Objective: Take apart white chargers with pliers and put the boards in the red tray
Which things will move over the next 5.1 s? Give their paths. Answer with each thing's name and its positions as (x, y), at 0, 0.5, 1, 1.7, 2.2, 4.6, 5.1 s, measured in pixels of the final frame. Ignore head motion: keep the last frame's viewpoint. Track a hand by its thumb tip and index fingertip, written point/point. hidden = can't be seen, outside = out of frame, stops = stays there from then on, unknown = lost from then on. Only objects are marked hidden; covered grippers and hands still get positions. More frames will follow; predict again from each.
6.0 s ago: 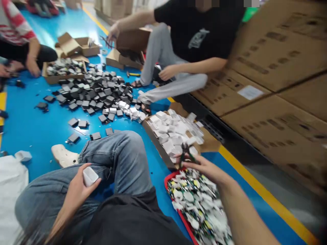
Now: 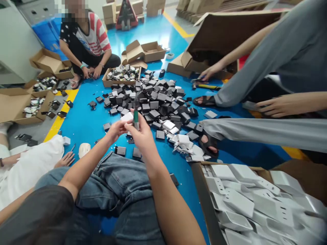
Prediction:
green-handled pliers: (136, 114) (95, 142) (95, 151) (94, 156) (93, 161) hidden outside
white charger shell: (127, 118) (74, 150) (71, 154) (77, 159) (75, 165) (89, 183) (82, 185)
circuit board with white cap: hidden (88, 148) (78, 146) (83, 154) (83, 162) hidden hidden
left hand: (127, 121)/(129, 122) (75, 158)/(74, 146) (77, 155)/(75, 147) (79, 161)/(84, 153) (75, 170)/(82, 161) (93, 191)/(95, 178) (87, 191)/(93, 178)
right hand: (127, 125)/(130, 111) (89, 154)/(89, 139) (102, 153)/(93, 142) (104, 153)/(93, 148) (101, 160)/(100, 157) unknown

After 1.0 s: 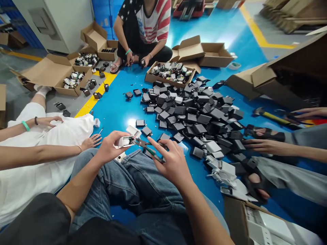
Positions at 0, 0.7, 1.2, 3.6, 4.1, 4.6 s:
green-handled pliers: (147, 148) (144, 152) (138, 156) hidden outside (145, 175)
white charger shell: (124, 142) (125, 148) (120, 153) (125, 173) (123, 174) (124, 182)
circuit board with white cap: (133, 137) (133, 146) (128, 153) hidden hidden hidden
left hand: (130, 146)/(129, 136) (126, 151)/(134, 146) (120, 158)/(127, 152) (130, 183)/(129, 170) (130, 184)/(132, 171) (127, 175)/(129, 162)
right hand: (155, 153)/(149, 138) (157, 154)/(146, 144) (148, 159)/(146, 155) unknown

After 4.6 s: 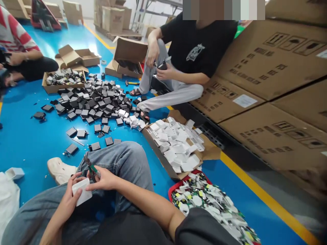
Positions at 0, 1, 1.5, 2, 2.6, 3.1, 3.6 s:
green-handled pliers: (91, 169) (142, 121) (137, 114) (92, 120) (89, 151) (91, 153) (91, 155)
white charger shell: hidden hidden hidden (82, 135) (68, 159) (70, 161) (71, 160)
circuit board with white cap: hidden hidden hidden (91, 144) (80, 163) (82, 162) (83, 161)
left hand: (80, 184)/(80, 173) (86, 182)/(89, 178) unknown
right hand: (84, 193)/(88, 177) (140, 125)/(143, 123) (131, 119)/(135, 117) (89, 138)/(90, 133) (91, 154)/(88, 149) (97, 150)/(91, 147) (97, 152)/(95, 150)

